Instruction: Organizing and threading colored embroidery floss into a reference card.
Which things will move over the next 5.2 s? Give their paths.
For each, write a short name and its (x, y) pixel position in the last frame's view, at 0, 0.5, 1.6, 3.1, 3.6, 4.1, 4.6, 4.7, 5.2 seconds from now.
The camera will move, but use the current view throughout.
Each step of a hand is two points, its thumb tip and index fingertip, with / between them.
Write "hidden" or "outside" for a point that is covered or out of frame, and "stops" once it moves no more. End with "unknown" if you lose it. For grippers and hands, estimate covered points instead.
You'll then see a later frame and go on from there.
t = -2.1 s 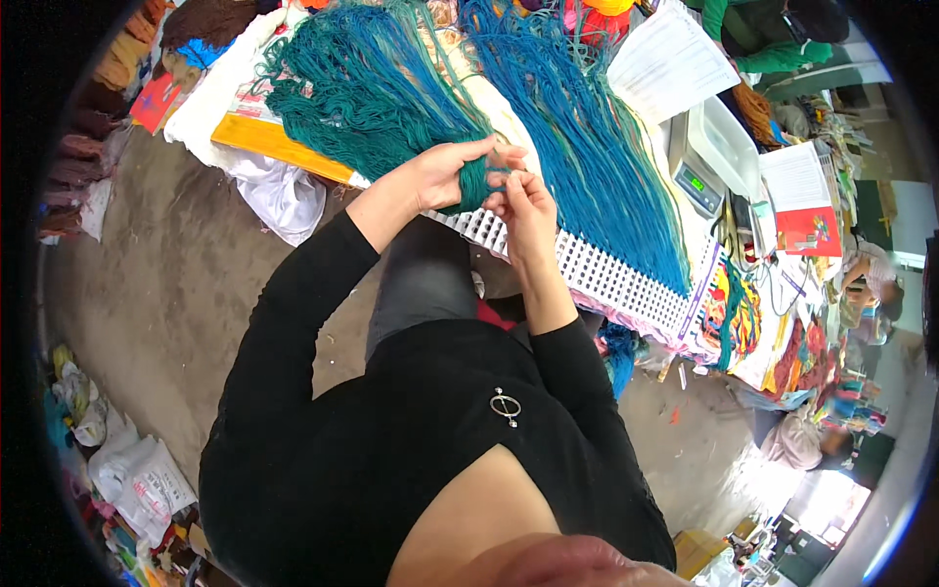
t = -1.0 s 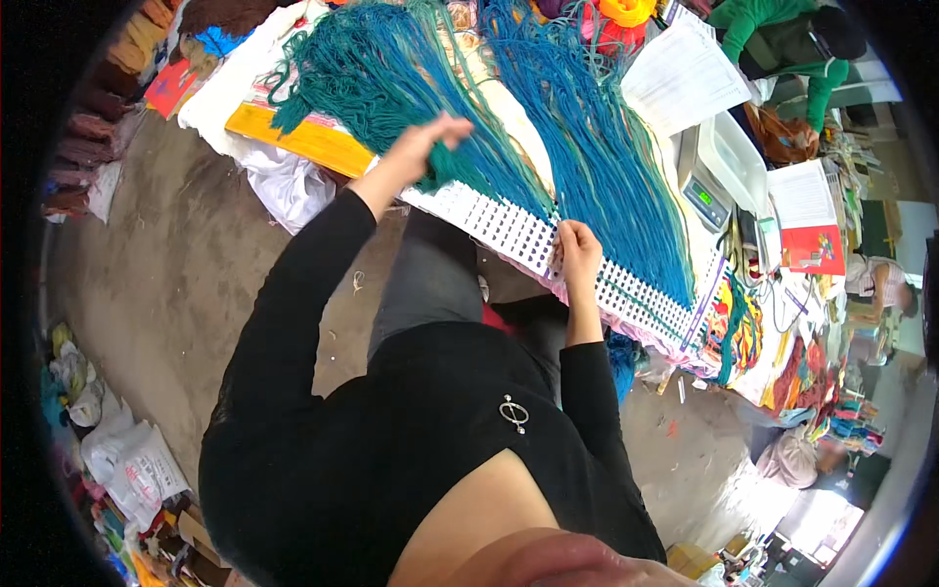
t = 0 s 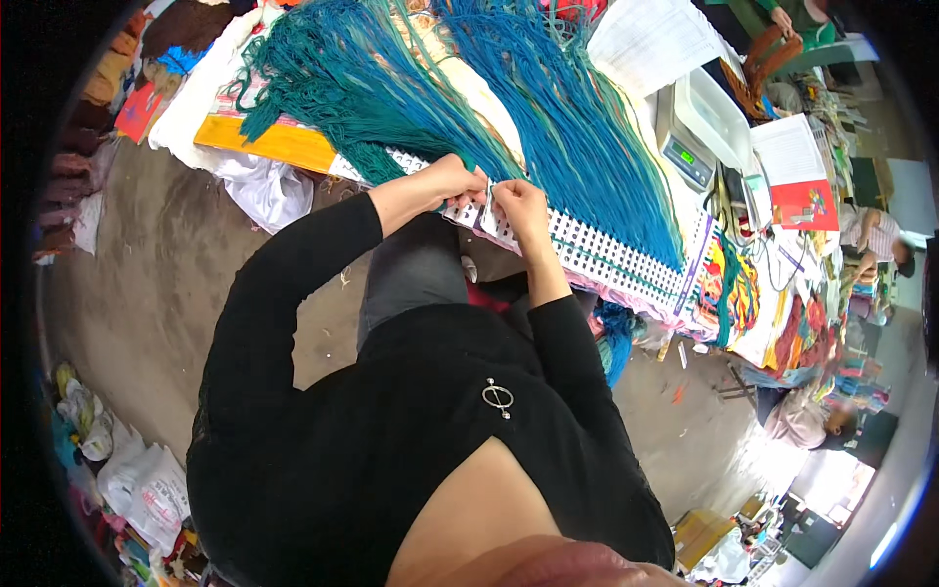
dark teal floss bundle: (355, 129) (328, 103) (373, 125) (370, 120) (368, 122) (364, 119) (292, 105) (318, 86) (363, 133)
white perforated floss card: (458, 210) (437, 190) (455, 206) stops
teal floss strand: (602, 264) (471, 133) hidden hidden hidden hidden hidden hidden hidden
teal floss strand: hidden hidden hidden hidden (497, 146) (501, 141) (557, 203) (565, 214) (598, 258)
left hand: (488, 181)/(484, 192) (448, 106)/(457, 116) (473, 173)/(473, 164) (488, 114)/(522, 140) (482, 102)/(519, 123) (471, 93)/(508, 114) (192, 49)/(207, 39) (243, 9)/(258, 7) (487, 178)/(490, 192)
right hand: (498, 189)/(495, 194) (494, 190)/(493, 195) (478, 192)/(498, 180) (497, 147)/(488, 154) (516, 148)/(504, 155) (519, 151)/(507, 155) (787, 295)/(779, 296) (813, 310)/(804, 304) (505, 192)/(502, 198)

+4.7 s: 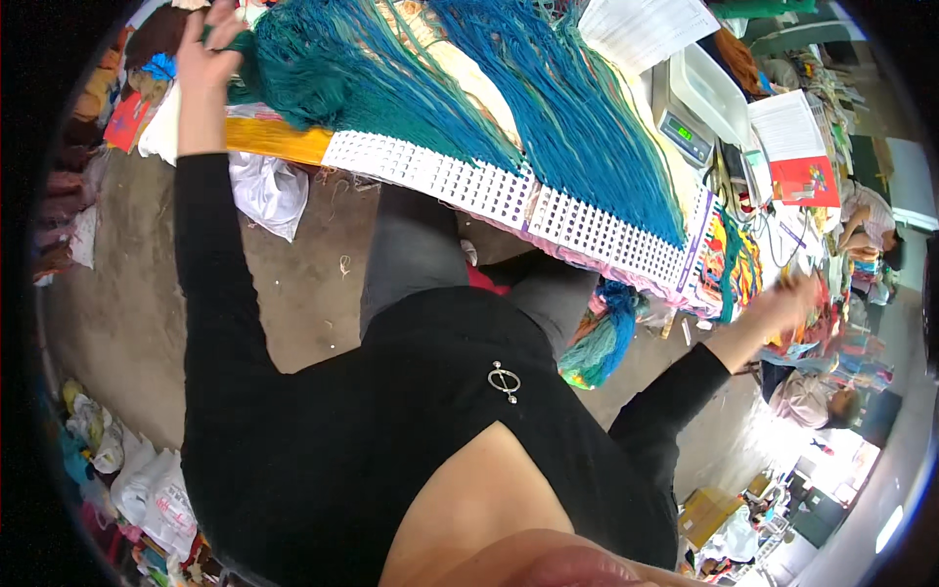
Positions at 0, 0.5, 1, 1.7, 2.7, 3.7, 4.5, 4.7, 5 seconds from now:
dark teal floss bundle: (293, 81) (344, 124) (336, 120) (347, 118) (363, 111) (282, 99) (301, 100) (341, 127) (332, 126)
white perforated floss card: (433, 175) (433, 175) (454, 204) (426, 180) (444, 187) (444, 187) (444, 187) (444, 187) (470, 205)
teal floss strand: (559, 191) (594, 233) (603, 236) (429, 102) hidden hidden hidden hidden hidden
teal floss strand: hidden hidden hidden hidden (490, 130) hidden (615, 243) (608, 239) (605, 237)
left hand: (209, 13)/(224, 8) (476, 159)/(479, 172) (479, 166)/(477, 172) (353, 45)/(370, 31) (473, 93)/(509, 110) (157, 56)/(177, 46) (368, 59)/(392, 68) (464, 147)/(474, 168) (488, 166)/(490, 175)
right hand: (813, 279)/(804, 274) (495, 172)/(492, 178) (491, 169)/(491, 176) (489, 170)/(482, 178) (507, 144)/(498, 149) (784, 285)/(777, 281) (530, 184)/(527, 180) (509, 180)/(505, 182) (506, 173)/(502, 178)

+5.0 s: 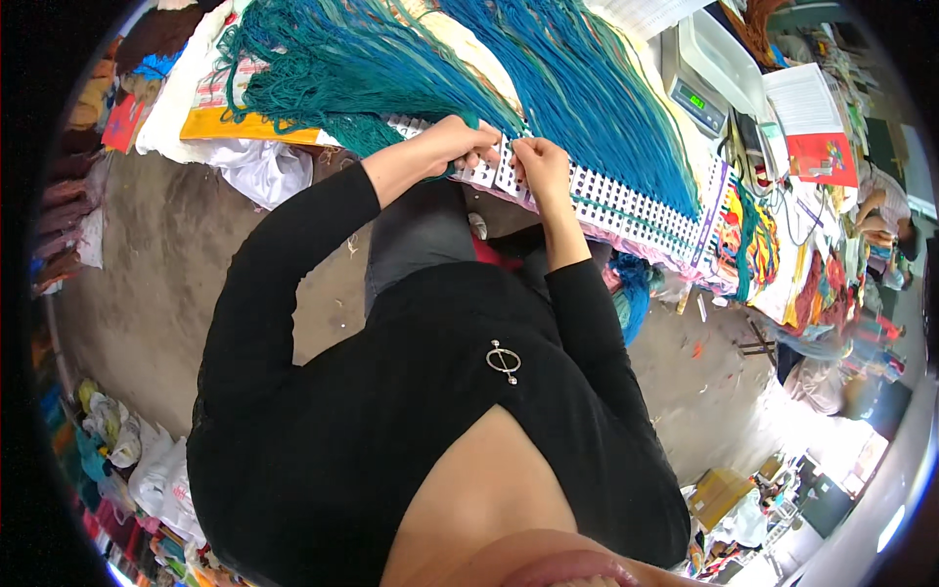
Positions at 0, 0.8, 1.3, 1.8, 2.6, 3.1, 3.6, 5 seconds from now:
dark teal floss bundle: (337, 100) (339, 104) (348, 90) (366, 97) (331, 84) (354, 98) (350, 101) (371, 104)
white perforated floss card: (467, 170) (482, 175) (440, 144) (462, 171) (462, 171) (462, 171) (477, 177) (467, 170)
teal floss strand: (619, 213) (622, 221) (451, 76) hidden hidden hidden hidden hidden
teal floss strand: hidden hidden hidden (503, 116) (738, 191) (643, 220) (631, 212) hidden
left hand: (498, 137)/(499, 146) (504, 143)/(500, 150) (373, 20)/(387, 25) (496, 79)/(528, 106) (274, 29)/(276, 35) (481, 100)/(497, 123) (517, 144)/(514, 154) (516, 100)/(538, 124)
right hand: (517, 145)/(513, 150) (521, 147)/(517, 154) (524, 145)/(516, 151) (514, 122)/(506, 129) (786, 230)/(781, 227) (558, 155)/(557, 152) (527, 147)/(525, 152) (502, 130)/(497, 134)

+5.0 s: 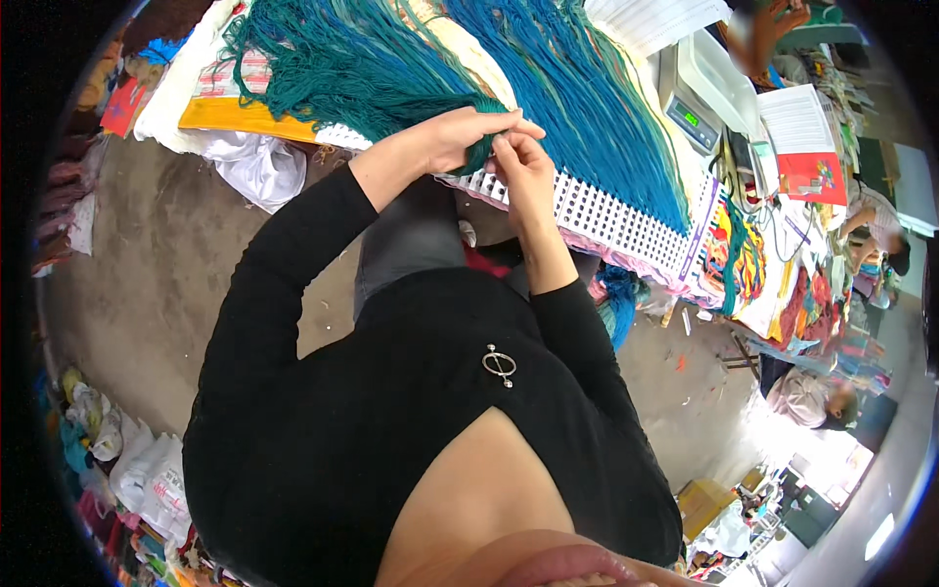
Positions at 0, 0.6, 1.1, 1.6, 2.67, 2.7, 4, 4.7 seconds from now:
dark teal floss bundle: (374, 106) (377, 95) (374, 91) (365, 93) (288, 56) (280, 56) (352, 70) (345, 57)
white perforated floss card: (467, 183) (467, 183) (467, 183) (467, 183) (467, 183) (467, 183) (459, 160) (441, 152)
teal floss strand: hidden (522, 127) (511, 139) (517, 131) hidden hidden (616, 220) (446, 67)
left hand: (517, 110)/(537, 135) (510, 88)/(540, 111) (506, 82)/(535, 103) (505, 82)/(536, 103) outside outside (484, 78)/(498, 89) outside/(387, 1)
right hand: (502, 139)/(496, 142) (537, 137)/(526, 143) (526, 142)/(514, 150) (534, 141)/(521, 154) (806, 307)/(804, 304) (806, 304)/(805, 300) (528, 168)/(526, 172) (537, 164)/(526, 170)

